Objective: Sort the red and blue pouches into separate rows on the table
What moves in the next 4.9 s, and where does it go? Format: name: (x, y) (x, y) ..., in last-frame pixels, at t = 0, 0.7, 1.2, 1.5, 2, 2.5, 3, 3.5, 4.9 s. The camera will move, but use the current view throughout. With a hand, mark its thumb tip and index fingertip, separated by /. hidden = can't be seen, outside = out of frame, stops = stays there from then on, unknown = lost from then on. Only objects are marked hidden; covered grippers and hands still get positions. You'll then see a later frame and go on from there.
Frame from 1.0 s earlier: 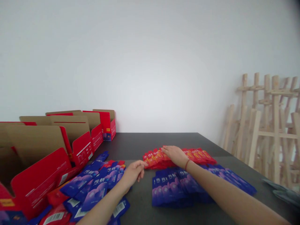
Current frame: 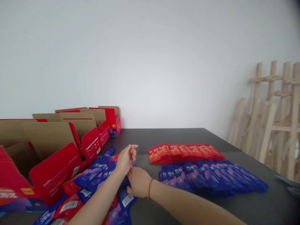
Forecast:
blue pouch: (130, 175) (157, 176) (164, 189) (167, 191) (167, 191) (189, 180) (184, 176) hidden hidden
blue pouch: hidden hidden hidden hidden hidden hidden hidden (135, 176) (164, 190)
left hand: (132, 145)/(137, 146) (152, 170)/(154, 175) (163, 190)/(158, 201) (159, 193)/(153, 199) (160, 185)/(151, 192) (156, 173)/(157, 178) (154, 169)/(153, 175) (147, 155)/(149, 159) (160, 192)/(158, 195)
right hand: (126, 189)/(127, 173) (170, 175)/(163, 179) (169, 186)/(165, 190) (173, 189)/(169, 191) (172, 191)/(167, 191) (200, 192)/(184, 178) (174, 190)/(180, 171) (144, 208)/(145, 183) (178, 186)/(166, 189)

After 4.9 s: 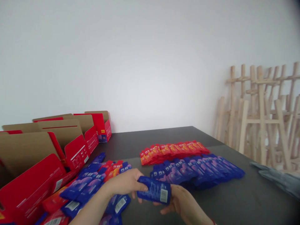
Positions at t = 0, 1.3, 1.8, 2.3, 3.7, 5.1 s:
blue pouch: (154, 190) (175, 175) (176, 174) (176, 174) hidden hidden
blue pouch: (124, 169) (130, 174) (131, 177) (129, 185) (153, 177) hidden
left hand: (149, 193)/(148, 197) (131, 184)/(128, 168) (128, 191)/(131, 170) (122, 189)/(129, 181) (125, 184)/(127, 179) (133, 204)/(138, 180)
right hand: (166, 184)/(156, 190) (176, 187)/(175, 171) (138, 206)/(137, 181) (135, 189)/(129, 180) (149, 193)/(144, 179) (172, 183)/(171, 170)

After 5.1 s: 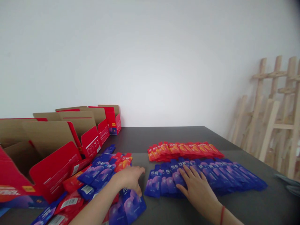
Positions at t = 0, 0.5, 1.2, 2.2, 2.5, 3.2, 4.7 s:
blue pouch: (154, 182) (155, 181) (155, 180) (153, 181) (157, 181) (160, 180) hidden
blue pouch: (133, 203) (133, 203) (133, 203) (133, 203) (133, 203) (133, 203) (145, 182)
left hand: (140, 197)/(145, 175) (155, 201)/(159, 177) (155, 202)/(159, 175) (150, 195)/(151, 178) (152, 198)/(154, 176) (155, 201)/(158, 172) (143, 173)/(143, 174)
right hand: (179, 183)/(179, 170) (174, 191)/(174, 173) (194, 177)/(186, 169) (156, 192)/(154, 183) (165, 179)/(163, 171) (169, 189)/(164, 179) (151, 185)/(144, 181)

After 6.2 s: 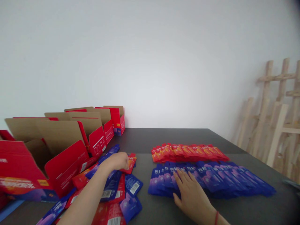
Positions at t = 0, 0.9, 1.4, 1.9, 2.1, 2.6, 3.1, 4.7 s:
red pouch: (130, 164) (132, 169) (136, 168) (136, 166) (143, 165) (142, 163) (151, 153) hidden
blue pouch: hidden hidden hidden hidden hidden hidden (130, 159) (144, 146)
left hand: (127, 170)/(125, 171) (133, 167)/(135, 163) (130, 165)/(133, 167) (138, 155)/(135, 160) (142, 153)/(141, 156) (132, 149)/(131, 151) (131, 163)/(131, 159) (144, 153)/(143, 154)
right hand: (176, 192)/(173, 175) (130, 179)/(132, 163) (128, 191)/(131, 171) (142, 171)/(135, 167) (146, 159)/(139, 159) (144, 162)/(139, 160) (144, 159)/(145, 154) (142, 156)/(141, 155)

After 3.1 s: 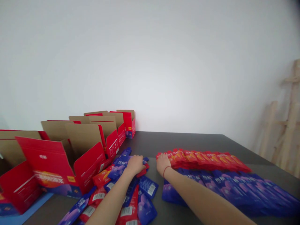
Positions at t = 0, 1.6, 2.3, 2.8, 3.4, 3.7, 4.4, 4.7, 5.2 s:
blue pouch: (142, 162) (157, 150) (167, 180) (166, 179) (161, 185) stops
blue pouch: (148, 187) (148, 187) (150, 189) (149, 190) (157, 174) (161, 171) outside outside outside
left hand: (144, 167)/(143, 162) (158, 157)/(155, 158) (147, 189)/(151, 180) (148, 193)/(148, 182) (158, 171)/(154, 166) (159, 178)/(157, 171) outside/(168, 213) outside outside
right hand: (155, 163)/(156, 158) (155, 160)/(154, 159) (160, 195)/(159, 195) (162, 198)/(159, 193) (159, 169)/(157, 167) (162, 168)/(160, 172) outside outside outside

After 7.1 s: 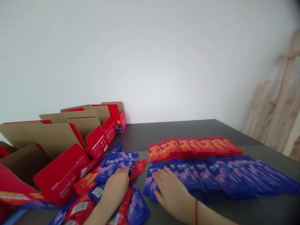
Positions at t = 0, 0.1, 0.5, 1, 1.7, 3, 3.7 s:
blue pouch: (124, 167) (121, 166) (138, 175) (157, 189) (169, 183) (161, 177) hidden
blue pouch: hidden hidden hidden hidden hidden (125, 180) (143, 176)
left hand: (123, 176)/(128, 169) (123, 171)/(127, 163) (140, 165)/(141, 158) (155, 170)/(152, 166) (142, 165)/(142, 159) (130, 187)/(127, 177) (145, 170)/(145, 164)
right hand: (153, 192)/(151, 177) (151, 184)/(148, 171) (134, 184)/(132, 184) (160, 201)/(154, 184) (175, 191)/(162, 169) (152, 206)/(153, 180) (139, 214)/(130, 193)

